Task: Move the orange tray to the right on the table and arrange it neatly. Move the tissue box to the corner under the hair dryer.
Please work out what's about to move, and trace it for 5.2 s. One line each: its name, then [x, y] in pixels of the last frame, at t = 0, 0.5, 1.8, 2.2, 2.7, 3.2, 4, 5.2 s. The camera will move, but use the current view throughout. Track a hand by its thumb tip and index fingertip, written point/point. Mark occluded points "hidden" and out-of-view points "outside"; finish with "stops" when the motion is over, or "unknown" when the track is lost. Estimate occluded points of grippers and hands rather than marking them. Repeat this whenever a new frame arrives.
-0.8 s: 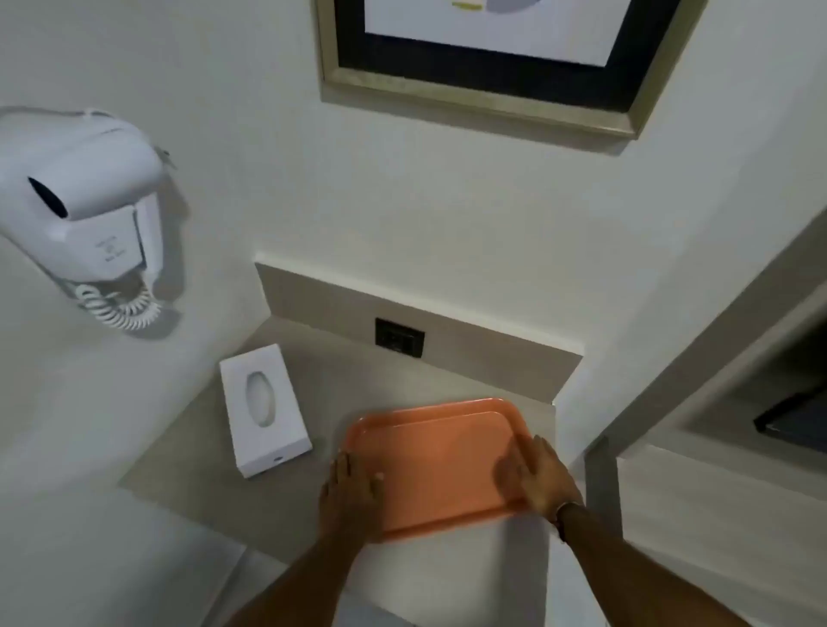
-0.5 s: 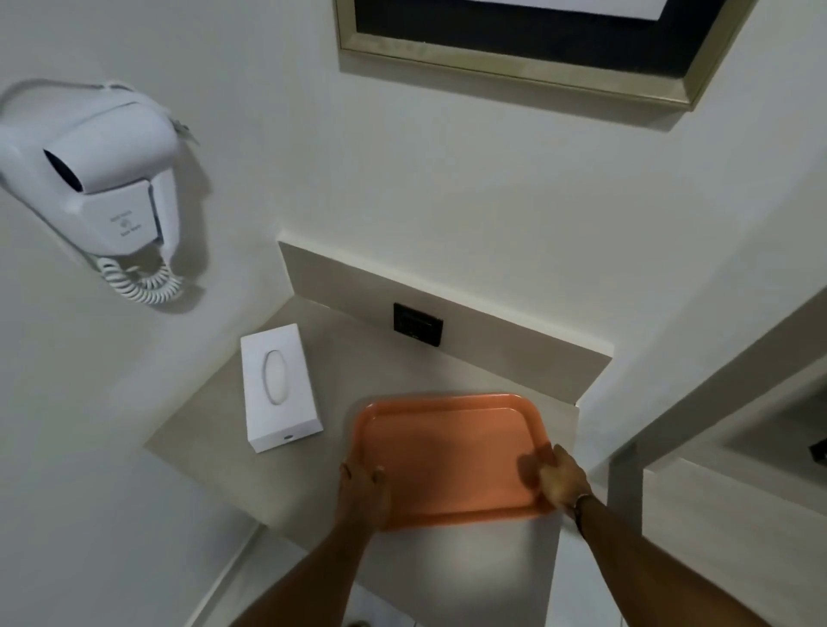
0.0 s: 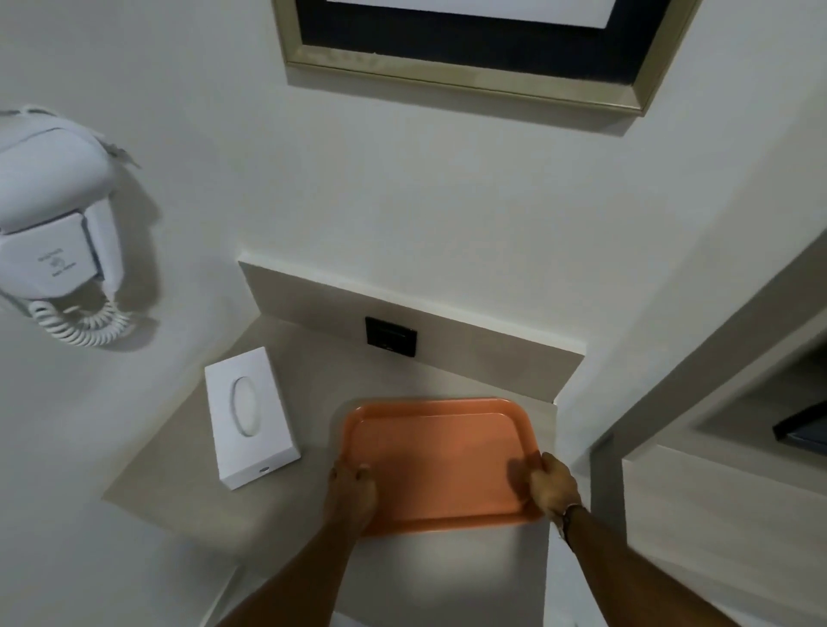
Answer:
orange plastic tray: [439, 464] [458, 453] [463, 436] [468, 424] stops
white tissue box: [249, 415] [249, 415] [249, 415] [249, 415] [249, 415] [249, 415] [246, 403] [248, 357]
left hand: [363, 470]/[348, 461] [387, 424]/[377, 423] [426, 531]/[428, 471] [433, 511]/[432, 456] [406, 505]/[397, 449] [255, 466]/[224, 432] [235, 449]/[208, 415] [223, 392]/[213, 357]
right hand: [530, 466]/[526, 471] [551, 496]/[538, 487] [441, 527]/[481, 489] [449, 506]/[486, 470] [424, 504]/[461, 461] [287, 468]/[323, 422] [256, 446]/[275, 411] [240, 397]/[273, 372]

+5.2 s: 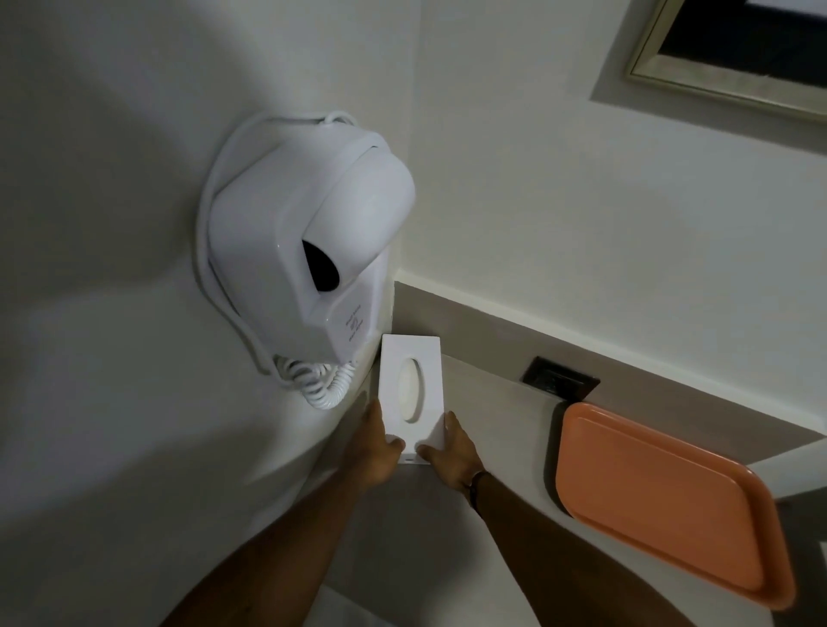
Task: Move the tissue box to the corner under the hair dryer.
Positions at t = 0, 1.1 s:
white tissue box: [411, 394] [393, 381]
left hand: [402, 441]/[380, 396] [378, 466]/[367, 405]
right hand: [416, 445]/[440, 414] [392, 477]/[393, 415]

